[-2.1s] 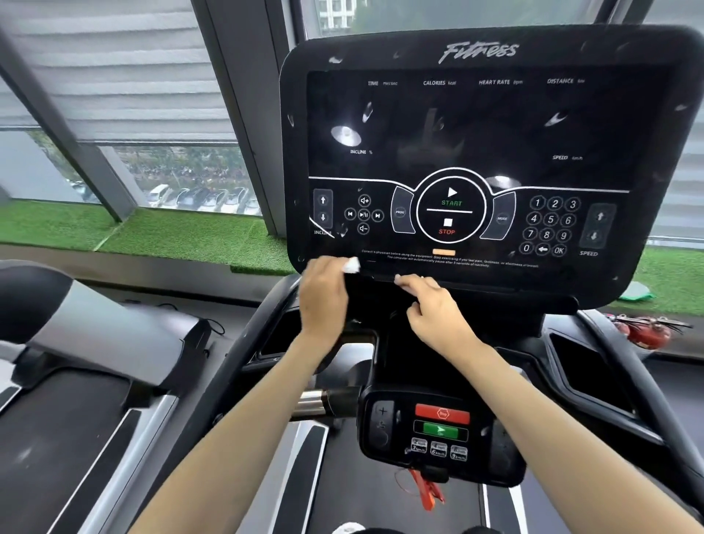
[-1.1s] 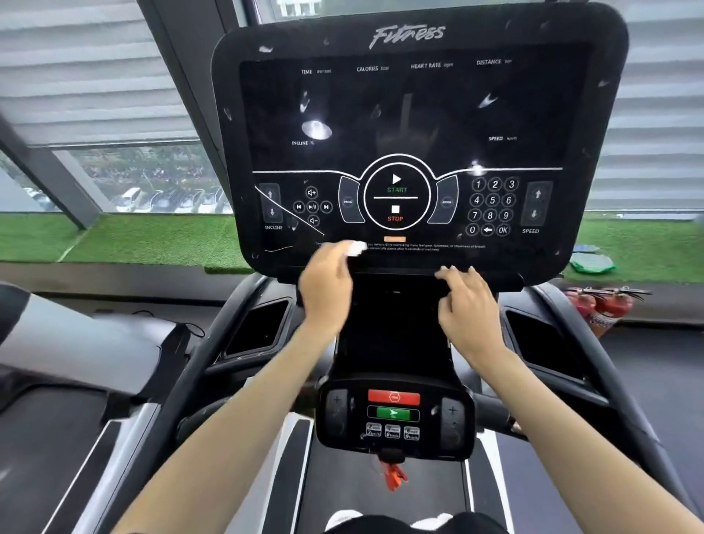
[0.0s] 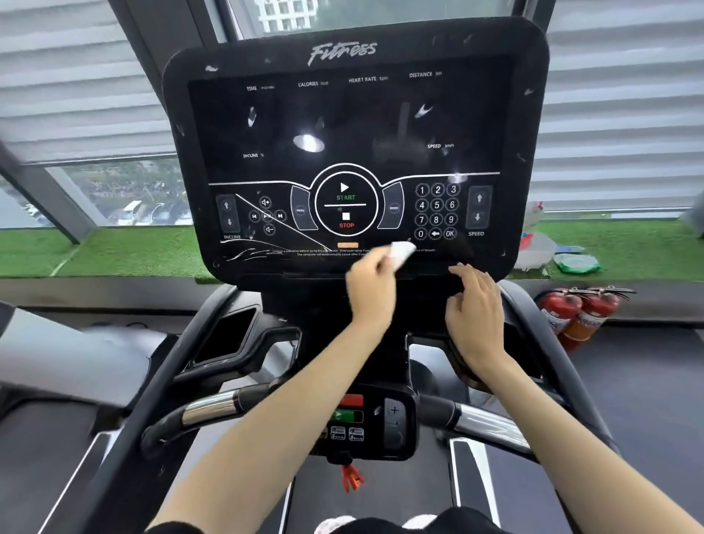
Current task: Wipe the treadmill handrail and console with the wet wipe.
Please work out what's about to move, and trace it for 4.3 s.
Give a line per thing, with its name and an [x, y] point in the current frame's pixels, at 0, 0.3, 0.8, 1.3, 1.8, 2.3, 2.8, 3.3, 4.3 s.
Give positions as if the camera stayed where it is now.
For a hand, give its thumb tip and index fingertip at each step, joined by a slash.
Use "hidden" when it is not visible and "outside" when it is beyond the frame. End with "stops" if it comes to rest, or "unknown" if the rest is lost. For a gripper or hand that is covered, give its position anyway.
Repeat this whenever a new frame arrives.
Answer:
white wet wipe: [401, 253] [381, 271] [457, 270] [488, 292] [490, 332] [581, 427] outside outside [356, 342]
left hand: [387, 257]/[393, 249] [361, 282]/[375, 270] [439, 274]/[454, 262] [460, 316]/[468, 320] [493, 327]/[500, 317] [552, 415]/[565, 410] outside outside [335, 333]/[341, 330]
right hand: [463, 304]/[453, 274] [466, 296]/[459, 268] [493, 296]/[486, 267] [510, 315]/[498, 287] [512, 333]/[508, 317] [608, 446]/[611, 438] outside outside [377, 341]/[379, 348]

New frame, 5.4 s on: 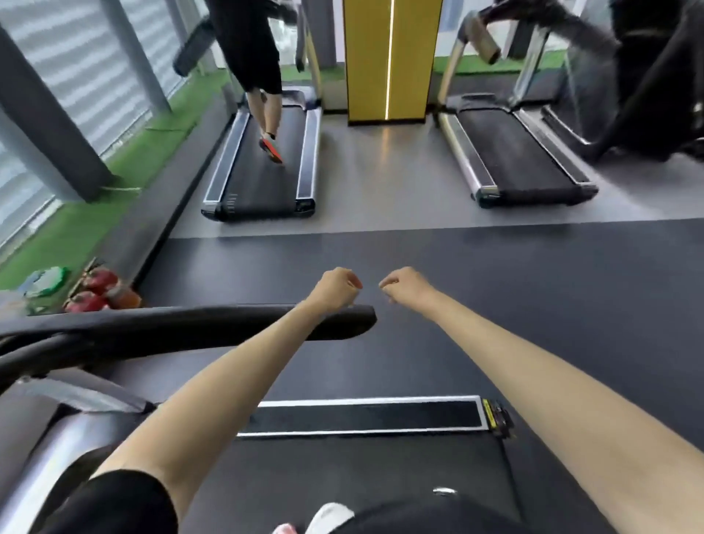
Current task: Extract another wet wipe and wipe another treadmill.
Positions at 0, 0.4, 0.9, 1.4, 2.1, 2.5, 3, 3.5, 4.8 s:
left hand: [351, 288]/[358, 290] [416, 282]/[418, 289] [399, 222]/[402, 227] [301, 227]/[306, 229] [260, 227]/[262, 231] [200, 215]/[202, 217] [133, 216]/[135, 220] [56, 249]/[38, 248] [52, 288]/[44, 290]
right hand: [393, 290]/[391, 294] [474, 296]/[462, 302] [438, 222]/[428, 228] [346, 208]/[343, 217] [289, 199]/[285, 205] [228, 190]/[224, 196] [149, 191]/[147, 196] [75, 227]/[60, 229] [59, 280]/[50, 282]

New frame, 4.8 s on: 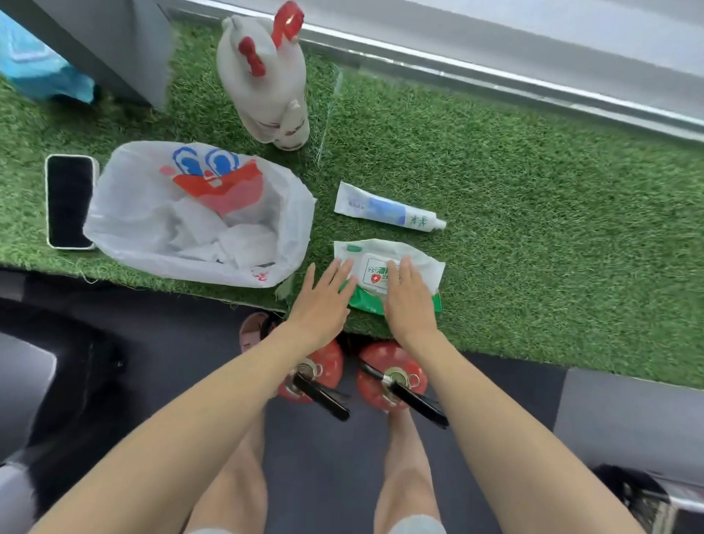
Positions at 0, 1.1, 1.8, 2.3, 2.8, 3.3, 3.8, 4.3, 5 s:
left hand: [348, 303]/[355, 268] [348, 308]/[363, 289] [365, 266]/[376, 260] [368, 267]/[380, 257] [384, 271]/[388, 271] [369, 292]/[370, 290] [373, 283]/[368, 295] [386, 269]/[392, 267] [377, 261]/[376, 263]
right hand: [391, 292]/[394, 259] [409, 278]/[411, 252] [409, 303]/[404, 257] [406, 303]/[402, 260] [401, 304]/[400, 263] [404, 307]/[402, 267] [408, 309]/[406, 268] [407, 309]/[405, 269] [391, 293]/[403, 274]

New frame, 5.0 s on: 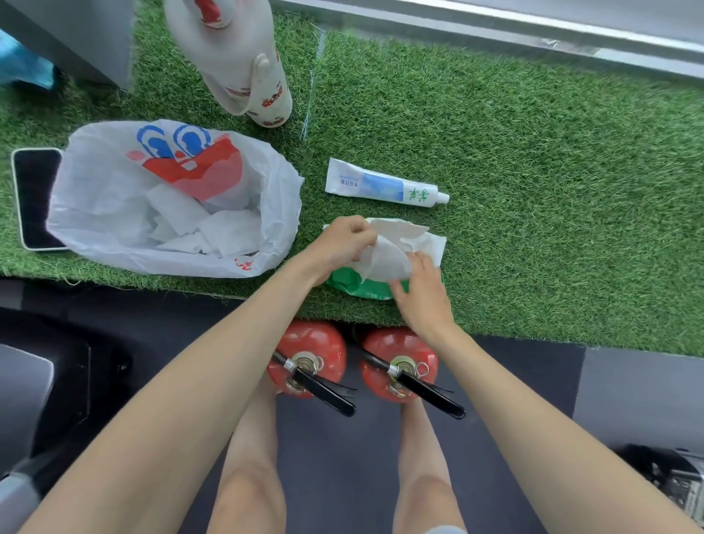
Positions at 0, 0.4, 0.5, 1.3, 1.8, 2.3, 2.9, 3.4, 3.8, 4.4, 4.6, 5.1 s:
white wet wipe: [383, 260] [407, 261] [424, 277] [452, 294] [506, 389] hidden hidden hidden hidden hidden hidden hidden
green and white wet wipe pack: [382, 262] [376, 272] [379, 259] [382, 257] [367, 267] stops
left hand: [374, 241]/[374, 244] [364, 230]/[367, 218] [349, 234]/[368, 206] [377, 280]/[394, 261] [543, 331]/[557, 340] unknown
right hand: [393, 277]/[405, 255] [411, 276]/[413, 270] [425, 290]/[420, 275] [461, 309]/[444, 297] [521, 329]/[483, 338] unknown

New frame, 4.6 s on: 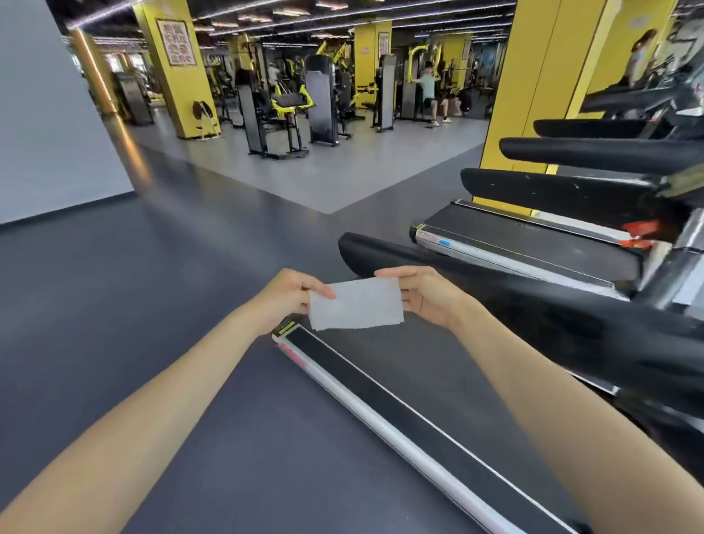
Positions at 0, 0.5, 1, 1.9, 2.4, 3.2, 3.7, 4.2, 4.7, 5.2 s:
white wet wipe: [355, 304] [260, 254] [238, 217] [345, 188] [389, 143] [515, 122] [634, 138] outside outside [668, 294]
left hand: [314, 305]/[334, 300] [251, 234]/[257, 245] [229, 211]/[236, 208] [339, 178]/[344, 184] [390, 139]/[396, 142] [518, 116]/[518, 122] [630, 137]/[635, 142] outside [690, 240]/[696, 244] [639, 274]/[648, 295]
right hand: [390, 284]/[376, 277] [282, 232]/[264, 227] [252, 194]/[237, 209] [360, 181]/[353, 185] [390, 138]/[389, 141] [522, 116]/[520, 117] [645, 134]/[641, 134] outside [632, 254]/[657, 266] [601, 290]/[640, 304]

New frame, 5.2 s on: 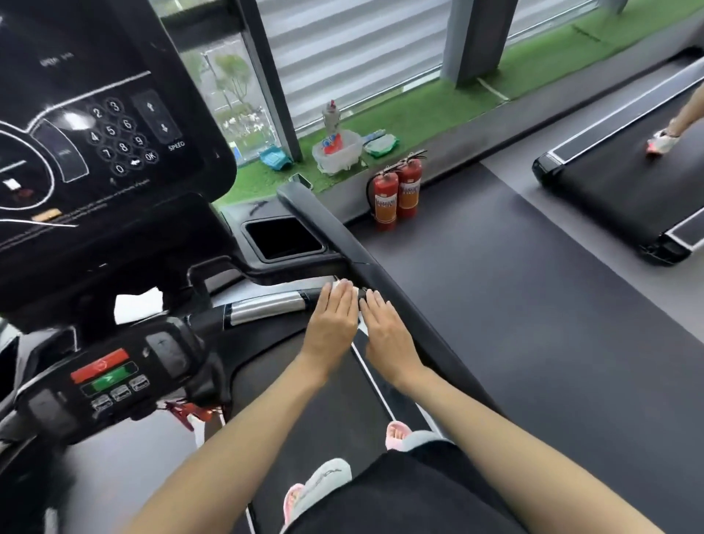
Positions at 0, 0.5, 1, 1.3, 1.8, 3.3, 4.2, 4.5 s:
white wet wipe: [350, 288] [343, 301] [326, 308] [316, 283] [331, 282] [344, 327] [307, 336] [350, 319]
left hand: [340, 318]/[341, 309] [326, 309]/[333, 298] [308, 315]/[321, 302] [324, 304]/[326, 298] [331, 305]/[334, 288] [345, 336]/[352, 326] [307, 348]/[317, 336] [338, 336]/[338, 327]
right hand: [376, 330]/[366, 300] [377, 346]/[370, 311] [380, 346]/[372, 311] [381, 339]/[373, 308] [396, 342]/[387, 338] [397, 339]/[393, 343] [383, 343]/[379, 349] [378, 339]/[378, 346]

